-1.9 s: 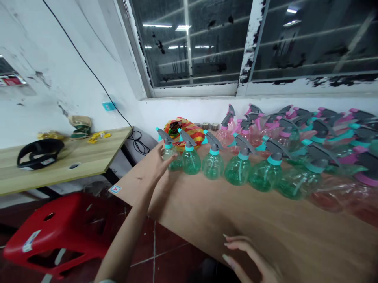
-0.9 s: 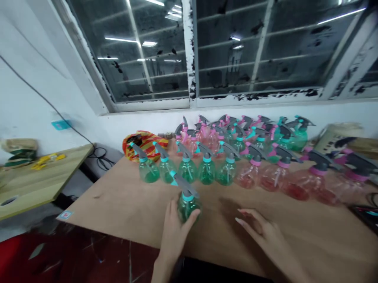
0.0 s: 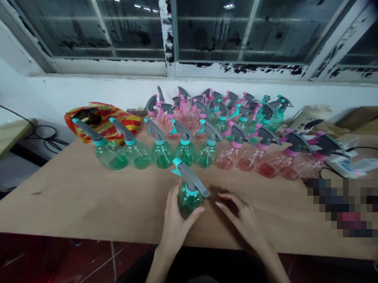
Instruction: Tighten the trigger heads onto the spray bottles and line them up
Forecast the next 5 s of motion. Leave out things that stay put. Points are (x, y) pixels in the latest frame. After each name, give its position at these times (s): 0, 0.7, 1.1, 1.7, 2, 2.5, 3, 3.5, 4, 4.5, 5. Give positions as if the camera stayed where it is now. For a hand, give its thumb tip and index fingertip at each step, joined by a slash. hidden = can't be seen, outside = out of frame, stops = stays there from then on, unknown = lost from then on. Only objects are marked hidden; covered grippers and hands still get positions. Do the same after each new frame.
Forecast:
green spray bottle with grey trigger: (191, 195) (223, 205) (226, 205) (231, 204) (231, 203) (230, 201) (228, 200) (228, 202) (228, 201) (225, 200) (220, 202)
left hand: (198, 205)/(181, 182) (227, 239)/(206, 191) (191, 207)/(186, 189) stops
right hand: (221, 204)/(219, 198) (212, 194)/(209, 179) unknown

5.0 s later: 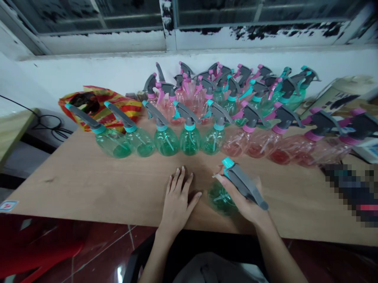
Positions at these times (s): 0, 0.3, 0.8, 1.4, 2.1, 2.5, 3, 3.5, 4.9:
green spray bottle with grey trigger: (228, 191) (227, 190) (227, 191) (227, 192) (227, 192) (227, 193) (226, 195) (202, 197) (82, 150)
green spray bottle with grey trigger: (109, 138) (109, 138) (109, 138) (109, 138) (109, 138) (109, 138) (109, 138) (109, 138) (104, 148)
left hand: (198, 192)/(193, 174) (198, 192)/(193, 174) (198, 192)/(193, 173) (198, 192)/(193, 174) (197, 192)/(193, 173) (197, 192)/(193, 174) (198, 192)/(193, 174) (207, 220)/(194, 185) (83, 157)/(76, 145)
right hand: (219, 178)/(215, 177) (219, 181)/(212, 165) (218, 182)/(211, 166) (218, 181)/(213, 180) (217, 186)/(213, 162) (217, 183)/(210, 170) (215, 187)/(210, 170) (189, 195)/(189, 174) (91, 143)/(106, 136)

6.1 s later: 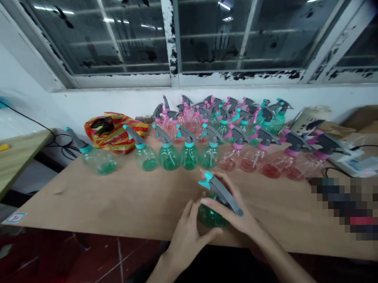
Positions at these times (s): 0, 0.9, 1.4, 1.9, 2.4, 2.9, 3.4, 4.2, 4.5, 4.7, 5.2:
green spray bottle with grey trigger: (213, 207) (214, 200) (214, 199) (212, 197) (211, 195) (212, 196) (211, 199) (211, 198) (210, 199) (210, 197) (209, 196)
left hand: (216, 229)/(205, 196) (194, 207)/(194, 191) stops
right hand: (203, 200)/(205, 178) (207, 192)/(206, 192) (206, 195)/(202, 182) (206, 194)/(201, 185) (205, 193)/(202, 186) (206, 194)/(201, 177) (207, 192)/(204, 189) (208, 195)/(202, 177) (207, 195)/(201, 180) (206, 190)/(202, 188) (205, 194)/(200, 179)

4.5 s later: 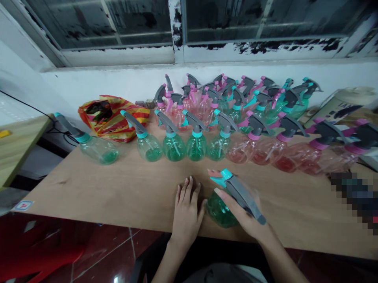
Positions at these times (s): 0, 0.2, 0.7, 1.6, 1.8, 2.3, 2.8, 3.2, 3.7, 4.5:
green spray bottle with grey trigger: (226, 204) (226, 202) (227, 201) (229, 201) (231, 202) (190, 199) (121, 179) (119, 161) (119, 154) (118, 148)
green spray bottle with grey trigger: (148, 145) (148, 145) (148, 145) (148, 145) (148, 145) (148, 145) (148, 145) (148, 145) (146, 150) (175, 192)
left hand: (202, 199)/(200, 184) (202, 199)/(200, 184) (202, 199)/(200, 183) (202, 200)/(204, 185) (205, 206)/(207, 188) (201, 215)/(187, 188) (129, 189)/(115, 174) (126, 169)/(111, 159) (125, 163)/(112, 151) (176, 209)/(165, 180)
right hand: (218, 193)/(212, 176) (217, 188)/(213, 185) (216, 193)/(211, 175) (217, 187)/(217, 190) (217, 193)/(214, 181) (172, 195)/(176, 170) (143, 173)/(152, 152) (142, 155)/(155, 140) (137, 146)/(147, 139) (167, 195)/(177, 184)

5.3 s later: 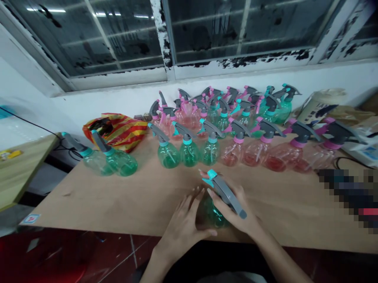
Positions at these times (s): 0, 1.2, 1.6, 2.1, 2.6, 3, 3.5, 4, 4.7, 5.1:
green spray bottle with grey trigger: (219, 204) (218, 206) (217, 205) (214, 206) (214, 205) (213, 205) (211, 206) (212, 207) (214, 209) (213, 205)
left hand: (214, 230)/(204, 189) (197, 203)/(189, 186) stops
right hand: (211, 191)/(201, 179) (207, 198)/(205, 176) (209, 195)/(202, 176) (201, 196)/(199, 189) (206, 196)/(203, 173) (208, 197)/(196, 179) (200, 198)/(194, 188) (203, 201)/(205, 169) (203, 197)/(202, 198) (204, 196)/(203, 172)

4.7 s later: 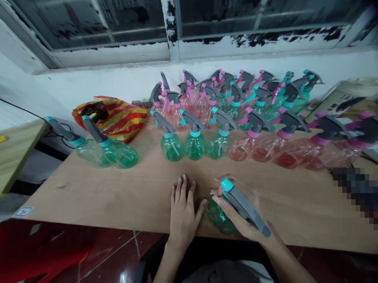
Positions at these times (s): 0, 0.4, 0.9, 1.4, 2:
green spray bottle with grey trigger: (228, 211) (226, 206) (226, 207) (226, 213) (198, 204)
left hand: (202, 199)/(195, 182) (201, 199)/(195, 183) (202, 199)/(195, 182) (199, 199)/(196, 184) (209, 219)/(191, 191)
right hand: (216, 198)/(216, 199) (216, 196)/(216, 170) (216, 196)/(211, 178) (214, 203)/(210, 196) (183, 206)/(185, 185)

